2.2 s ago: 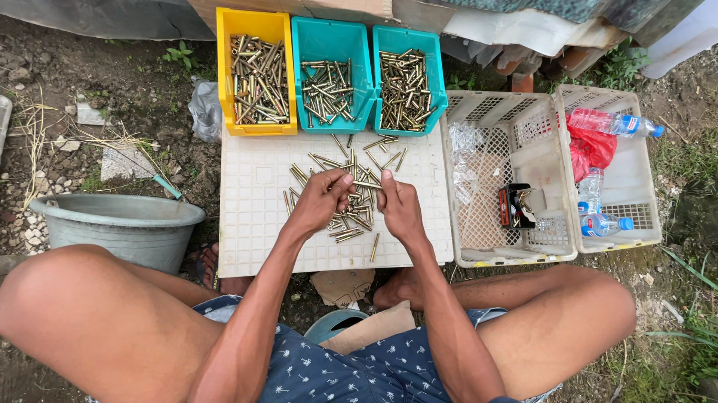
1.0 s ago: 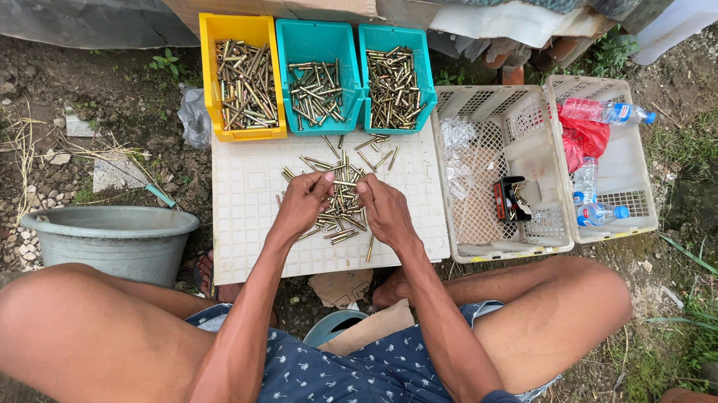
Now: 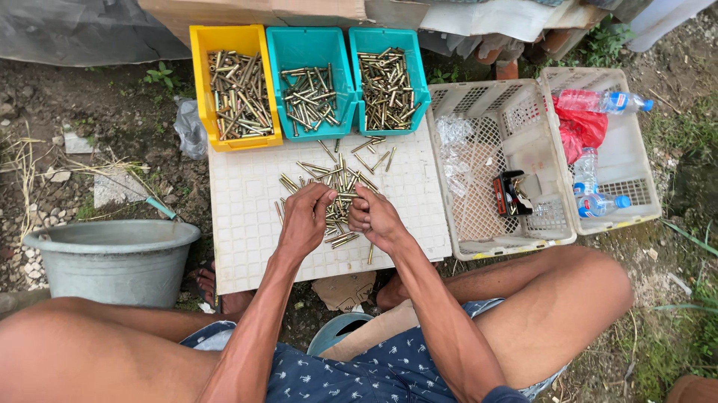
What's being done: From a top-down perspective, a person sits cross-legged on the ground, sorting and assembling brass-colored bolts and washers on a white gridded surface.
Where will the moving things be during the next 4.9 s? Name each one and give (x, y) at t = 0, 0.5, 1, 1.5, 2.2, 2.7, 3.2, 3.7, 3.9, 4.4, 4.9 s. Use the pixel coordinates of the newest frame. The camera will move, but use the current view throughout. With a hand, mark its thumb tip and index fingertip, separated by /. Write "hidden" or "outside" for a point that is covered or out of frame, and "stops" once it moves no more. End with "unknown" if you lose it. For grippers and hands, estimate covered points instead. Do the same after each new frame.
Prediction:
brass anchor bolt: (347, 195) (358, 211) (296, 128) stops
left hand: (333, 195)/(332, 211) (284, 199)/(282, 216) (290, 199)/(285, 216) stops
right hand: (356, 188)/(366, 213) (354, 213)/(352, 215) (315, 125)/(316, 124) (375, 130)/(376, 108) (376, 126)/(374, 75) (375, 126)/(370, 76) (375, 126)/(368, 75) (376, 120)/(367, 78) (378, 112)/(367, 76) (377, 96)/(370, 75) (385, 86)/(383, 66)

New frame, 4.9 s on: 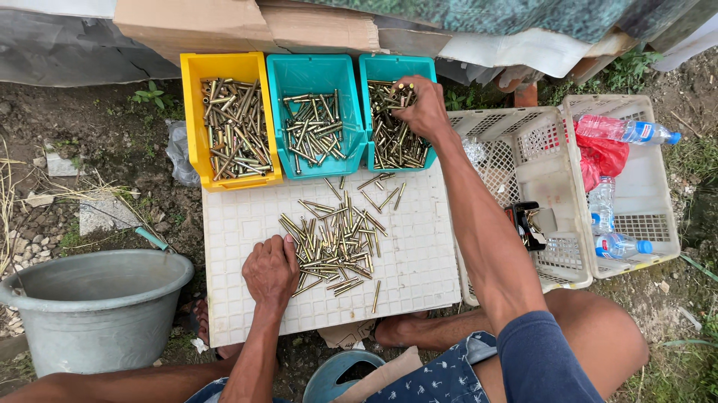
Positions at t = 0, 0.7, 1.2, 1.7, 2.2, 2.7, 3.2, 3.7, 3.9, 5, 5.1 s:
handful of brass bolts: (402, 98) (414, 118) (343, 213) (314, 253) (313, 256) (318, 257) (326, 256) stops
left hand: (289, 242)/(284, 260) (289, 244)/(284, 262) (284, 245)/(278, 239) (297, 240)/(310, 221) (308, 248)/(311, 225) (307, 252)/(310, 226) (301, 242)/(305, 218) (316, 244)/(319, 217) (310, 242)/(315, 213) (312, 246)/(309, 222) (307, 242)/(304, 220)
right hand: (396, 118)/(395, 98) (402, 137)/(399, 121) (336, 232)/(330, 215) (311, 264)/(307, 254) (315, 273)/(308, 253) (324, 265)/(309, 244) (340, 319)/(350, 248) (328, 261)/(338, 219) (332, 257)/(344, 214) (329, 293)/(336, 235) (333, 285)/(342, 232)

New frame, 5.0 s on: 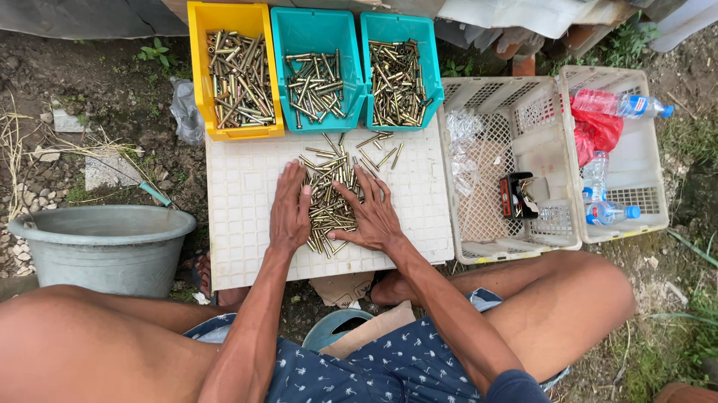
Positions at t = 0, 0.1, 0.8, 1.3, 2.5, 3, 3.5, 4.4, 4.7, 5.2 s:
brass anchor bolt: hidden hidden hidden hidden (351, 188) (349, 198) (346, 194) (324, 186) stops
left hand: (311, 194)/(309, 175) (306, 191)/(304, 173) (326, 224)/(330, 216) (327, 217)/(331, 214) (352, 201)/(356, 185) (357, 207)/(358, 193) (357, 196)/(354, 185) (327, 185)/(327, 178) stops
right hand: (327, 244)/(335, 188) (331, 235)/(341, 186) (353, 212)/(346, 208) (358, 210)/(358, 202) (366, 187)/(371, 177) (357, 192)/(362, 180) (350, 205)/(357, 187) (356, 223)/(354, 221) (352, 223)/(353, 217) (356, 217)/(353, 210)

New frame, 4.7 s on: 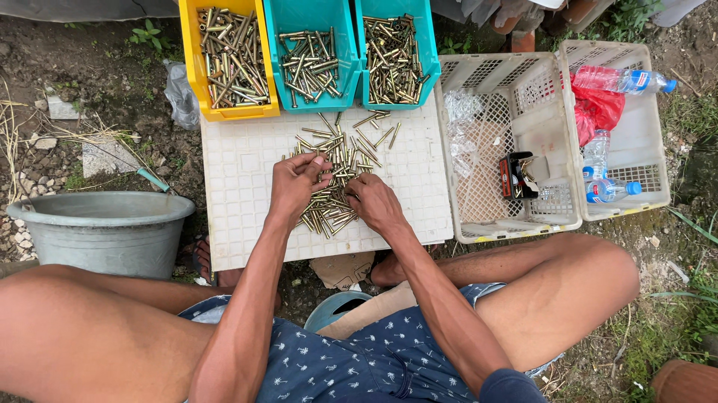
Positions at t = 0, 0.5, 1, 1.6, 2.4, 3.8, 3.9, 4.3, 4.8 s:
brass anchor bolt: (322, 167) (323, 168) (338, 173) (339, 175) (321, 167) stops
left hand: (322, 165)/(327, 159) (324, 169)/(326, 163) (346, 184)/(343, 174) (343, 187)/(349, 169) (323, 165)/(325, 162) stops
right hand: (351, 204)/(351, 199) (354, 199)/(351, 192) (352, 168)/(355, 158) (342, 179)/(354, 163) (361, 195)/(355, 190) (350, 196)/(339, 192) (351, 195)/(341, 192) (347, 193)/(341, 190) (342, 198)/(338, 191)

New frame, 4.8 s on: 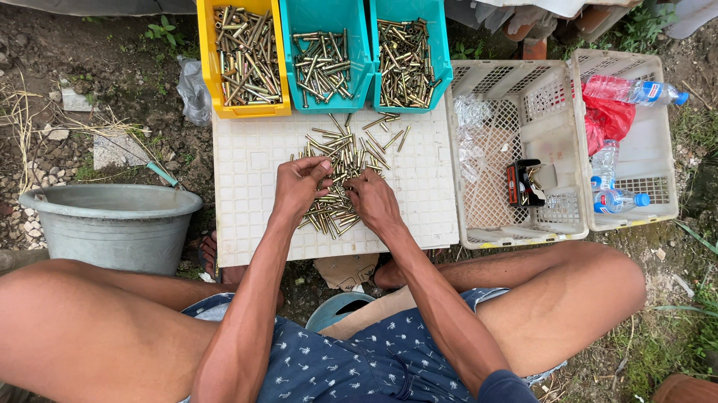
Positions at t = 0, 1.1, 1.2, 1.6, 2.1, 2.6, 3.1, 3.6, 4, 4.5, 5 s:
brass anchor bolt: (326, 169) (344, 177) (344, 177) (346, 177) (335, 173) (332, 171) (336, 169) (344, 171) (348, 175) stops
left hand: (330, 170)/(332, 165) (348, 186)/(349, 177) (347, 187)/(349, 178) (346, 189)/(348, 178) (340, 182)/(339, 172) (336, 181)/(333, 172) (342, 177)/(339, 170) (350, 181)/(347, 172) (347, 189)/(351, 178) (346, 190)/(352, 180) (346, 188)/(357, 173)
right hand: (350, 198)/(346, 192) (358, 171)/(355, 164) (358, 172)/(355, 166) (351, 175)/(348, 170) (358, 182)/(354, 178) (347, 202)/(347, 199) (346, 203)/(347, 199) (357, 180)/(359, 169) (361, 183)/(359, 172) (362, 185)/(361, 177) (367, 176)/(372, 186)

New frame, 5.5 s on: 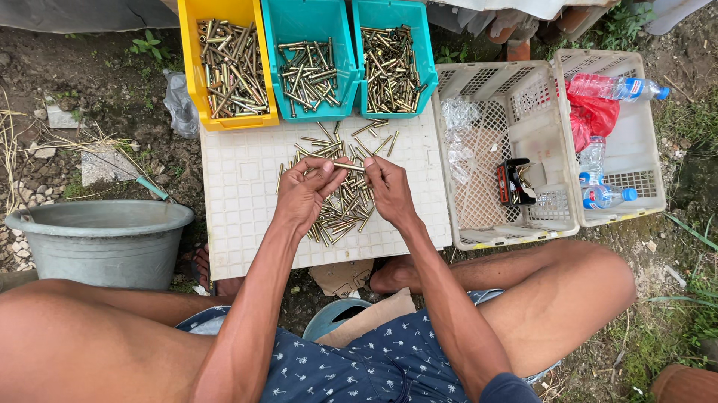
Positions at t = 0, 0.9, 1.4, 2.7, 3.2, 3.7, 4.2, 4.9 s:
brass anchor bolt: (348, 167) (338, 169) (338, 168) (334, 174) (341, 172) (338, 173) (343, 172) (345, 174)
left hand: (333, 170)/(335, 165) (324, 167)/(324, 162) (322, 164)/(322, 161) (316, 162)/(318, 197) (327, 164)/(330, 194) (324, 163)/(327, 195) (329, 167)/(329, 193) (339, 177)/(338, 183)
right hand: (368, 165)/(367, 190) (348, 179)/(353, 188) (343, 182)/(354, 190) (352, 175)/(353, 201) (359, 169)/(362, 201) (355, 177)/(358, 191) (358, 165)/(365, 195) (357, 165)/(365, 195)

